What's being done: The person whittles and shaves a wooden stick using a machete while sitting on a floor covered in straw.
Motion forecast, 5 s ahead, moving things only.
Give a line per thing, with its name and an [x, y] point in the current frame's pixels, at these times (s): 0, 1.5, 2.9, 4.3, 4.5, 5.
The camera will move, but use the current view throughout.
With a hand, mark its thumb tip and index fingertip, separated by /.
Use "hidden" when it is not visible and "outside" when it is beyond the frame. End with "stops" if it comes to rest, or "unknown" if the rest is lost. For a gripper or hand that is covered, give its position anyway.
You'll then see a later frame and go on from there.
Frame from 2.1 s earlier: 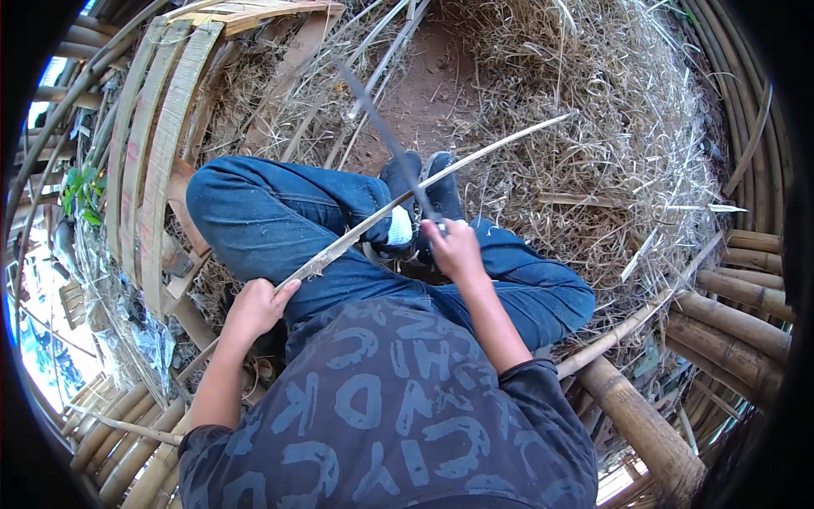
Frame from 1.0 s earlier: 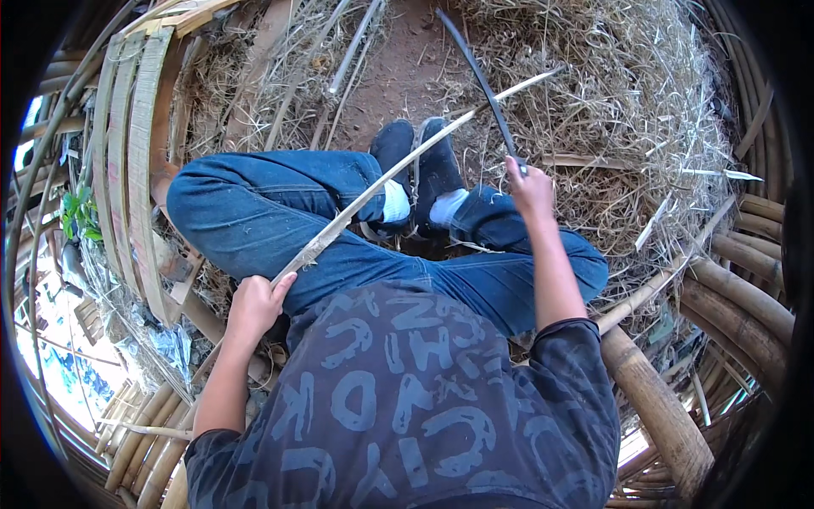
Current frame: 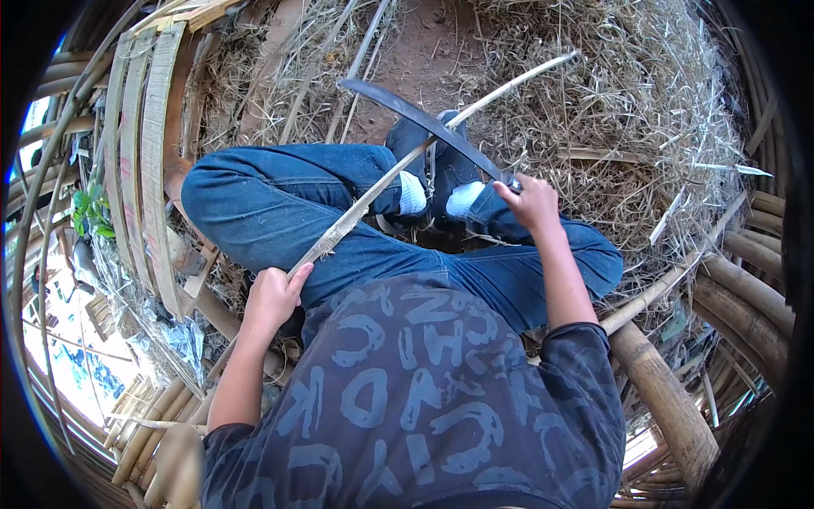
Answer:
long thin bamboo strip: [385, 179] [395, 185] [398, 191] [392, 178] stops
machete with dark handle: [435, 126] [450, 101] [588, 128] [407, 105] [422, 117] [435, 95]
right hand: [489, 185]/[513, 185] [489, 146]/[515, 155] [618, 178]/[630, 198] [457, 165]/[482, 179] [479, 159]/[507, 170] [471, 160]/[494, 175]

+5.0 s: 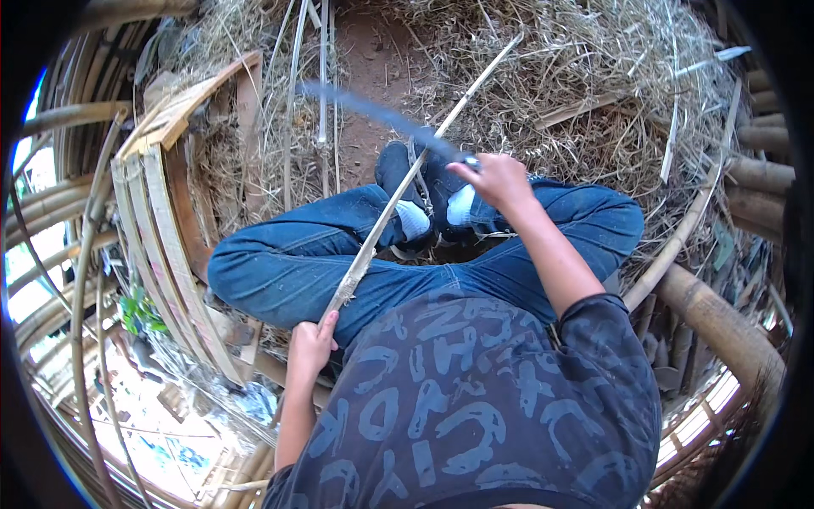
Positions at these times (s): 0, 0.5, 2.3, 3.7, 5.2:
long thin bamboo strip: [388, 211] [390, 203] [396, 209] [359, 244] [365, 237]
machete with dark handle: [397, 122] [429, 92] [507, 104] [319, 212] [339, 201]
left hand: [335, 312]/[330, 346] [332, 311]/[331, 344] [335, 318]/[329, 350] [324, 314]/[311, 341] [324, 314]/[314, 339]
right hand: [450, 170]/[482, 172] [470, 149]/[499, 161] [550, 166]/[569, 178] [391, 243]/[426, 233] [411, 215]/[447, 201]

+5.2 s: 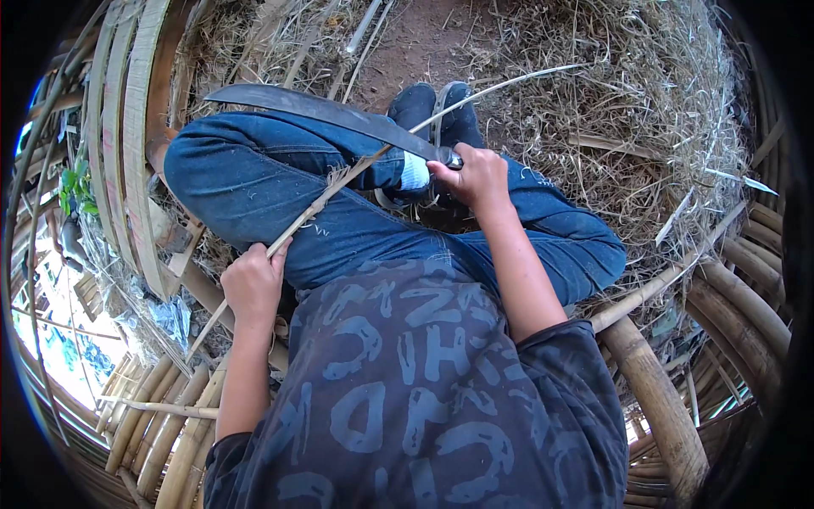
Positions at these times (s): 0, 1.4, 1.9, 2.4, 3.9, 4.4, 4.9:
long thin bamboo strip: [360, 168] [353, 178] [367, 162] [355, 168] [365, 160] [378, 147] [392, 137]
machete with dark handle: [346, 118] [354, 107] [447, 76] [391, 120] [399, 65] [558, 76] [586, 97]
right hand: [421, 165]/[459, 165] [432, 158]/[465, 154] [472, 153]/[479, 168] [465, 163]/[496, 163] [440, 145]/[458, 159] [561, 132]/[567, 159] [589, 156]/[595, 182]

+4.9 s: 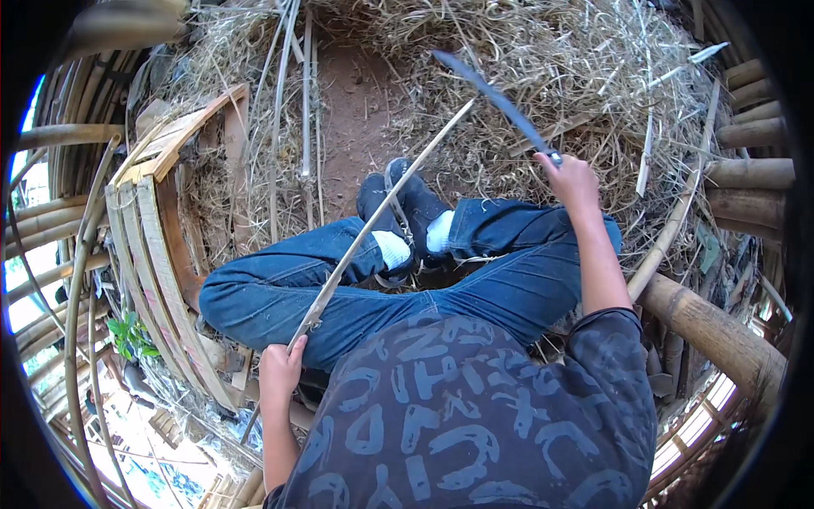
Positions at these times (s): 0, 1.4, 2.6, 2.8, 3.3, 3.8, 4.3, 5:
long thin bamboo strip: [365, 230] [312, 228] [386, 224] [384, 217] [373, 209] [370, 215] [381, 218] [378, 225]
machete with dark handle: [505, 106] [506, 116] [450, 84] [431, 84] [401, 81] [371, 103] [429, 41] [394, 74]
left hand: [301, 337]/[292, 364] [283, 340]/[302, 371] [321, 358]/[322, 381] [320, 355]/[322, 378] [322, 353]/[326, 374] [322, 354]/[326, 376] [325, 357]/[327, 379] [326, 359]/[327, 378]
right hand: [533, 157]/[557, 175] [543, 197]/[549, 227] [534, 156]/[562, 151] [515, 136]/[548, 137] [478, 133]/[510, 134] [452, 145]/[488, 136] [489, 110]/[517, 124] [472, 108]/[509, 114]

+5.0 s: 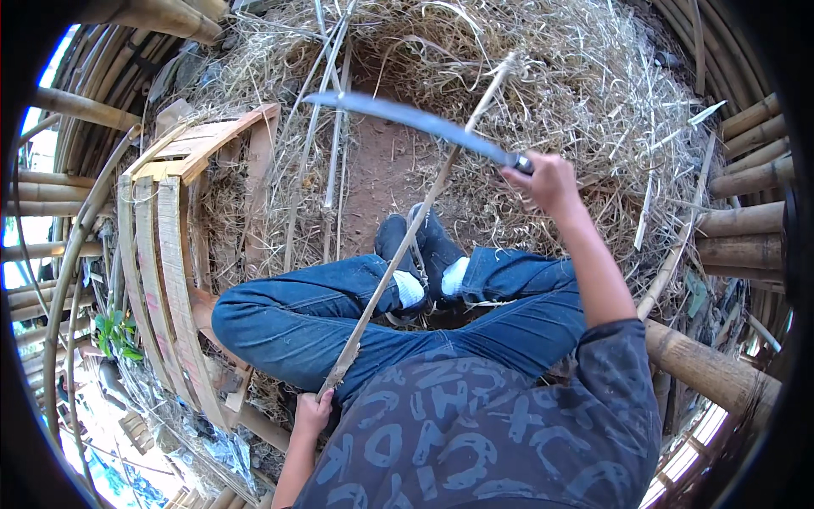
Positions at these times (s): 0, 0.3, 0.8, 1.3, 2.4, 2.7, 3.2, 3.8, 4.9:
long thin bamboo strip: [393, 265] [396, 258] [392, 269] [391, 267] [431, 293] [419, 275] [402, 275] [400, 280] [412, 288]
machete with dark handle: [432, 125] [447, 112] [412, 143] [419, 140] [500, 154] [491, 159] [495, 142] [450, 193] [490, 166]
left hand: [331, 389]/[328, 409] [332, 389]/[329, 408] [331, 390]/[328, 410] [330, 391]/[327, 411] [354, 411]/[349, 430] [351, 407]/[348, 425] stops
right hand: [500, 166]/[529, 173] [504, 175]/[530, 184] [493, 183]/[523, 181] [493, 183]/[520, 186] [559, 194]/[592, 192] [567, 204]/[598, 206] [552, 208]/[578, 208] [525, 236]/[552, 221] [565, 201]/[592, 203]

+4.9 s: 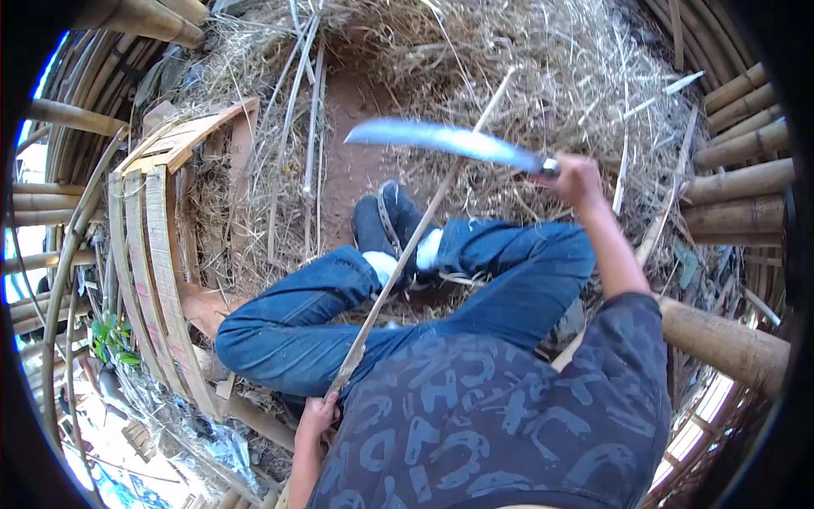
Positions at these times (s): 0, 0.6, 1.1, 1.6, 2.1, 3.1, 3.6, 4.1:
long thin bamboo strip: [397, 272] [396, 278] [400, 205] [405, 199] stops
machete with dark handle: [460, 141] [529, 151] [577, 156] [546, 182] [517, 205] stops
left hand: [335, 394]/[336, 404] [327, 398]/[330, 416] [271, 358]/[249, 343] [296, 363]/[284, 361] [310, 357]/[280, 356] [308, 357]/[280, 361] [308, 354]/[283, 357] [289, 362]/[277, 340]
right hand: [537, 170]/[566, 171] [537, 207]/[537, 236] [567, 210]/[560, 231] unknown

